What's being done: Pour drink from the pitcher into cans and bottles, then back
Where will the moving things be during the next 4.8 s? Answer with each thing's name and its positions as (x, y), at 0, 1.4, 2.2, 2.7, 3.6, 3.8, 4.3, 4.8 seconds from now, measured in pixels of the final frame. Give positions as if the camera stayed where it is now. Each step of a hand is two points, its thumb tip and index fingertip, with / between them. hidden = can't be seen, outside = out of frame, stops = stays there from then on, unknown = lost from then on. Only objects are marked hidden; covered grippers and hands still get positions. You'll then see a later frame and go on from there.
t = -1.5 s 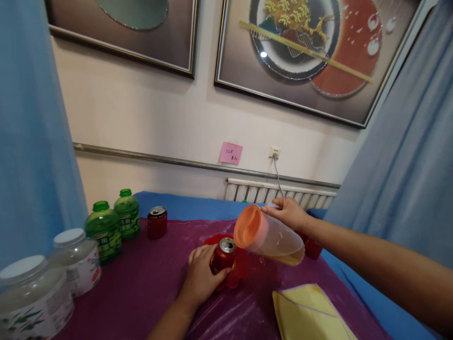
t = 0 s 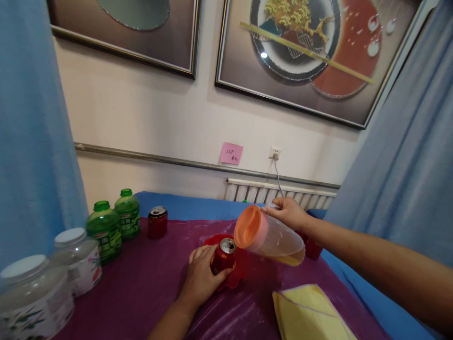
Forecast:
left hand: (227, 270)/(223, 247) (227, 270)/(223, 247) (227, 270)/(224, 247) (227, 270)/(223, 247) (224, 258)/(215, 241) (225, 258)/(215, 242) (228, 260)/(216, 240) (223, 265)/(220, 243)
right hand: (261, 209)/(280, 213) (261, 210)/(278, 214) (261, 210)/(278, 216) (262, 212)/(282, 217) (295, 221)/(296, 236) (298, 225)/(297, 238) (264, 275)/(267, 248) (223, 268)/(229, 239)

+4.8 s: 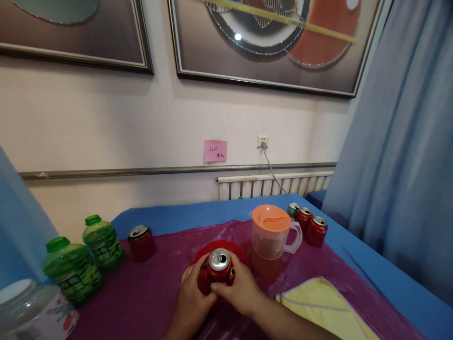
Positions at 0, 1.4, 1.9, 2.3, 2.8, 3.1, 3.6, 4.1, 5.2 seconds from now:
red can with silver top: (219, 269) (328, 242) (334, 252) stops
red can with black rim band: (142, 243) (142, 243) (142, 243) (142, 243) (142, 243) (142, 243) (142, 245) (143, 241) (228, 292)
left hand: (215, 284)/(209, 257) (207, 266)/(204, 252) (210, 272)/(209, 258) (201, 269)/(196, 258) (172, 255)/(171, 249) (164, 264)/(163, 257) (153, 245)/(132, 241) (160, 231)/(142, 229) (240, 321)/(236, 267)
right hand: (212, 290)/(218, 252) (322, 240)/(331, 237) (320, 284)/(317, 270) outside outside outside outside (231, 330)/(221, 328) (255, 331)/(239, 279)

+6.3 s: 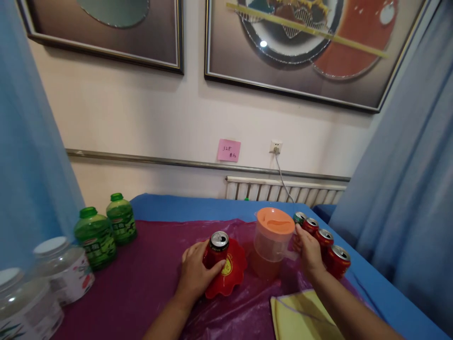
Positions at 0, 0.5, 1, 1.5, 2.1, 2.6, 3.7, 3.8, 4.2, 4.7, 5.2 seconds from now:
clear pitcher with orange lid: (271, 243) (268, 239) (265, 236) stops
left hand: (220, 260)/(212, 241) (219, 262)/(214, 241) (220, 266)/(215, 243) (221, 268)/(216, 244) stops
right hand: (296, 226)/(299, 240) (278, 205)/(289, 218) (262, 203)/(282, 209) (255, 205)/(276, 209) (252, 206)/(273, 209) stops

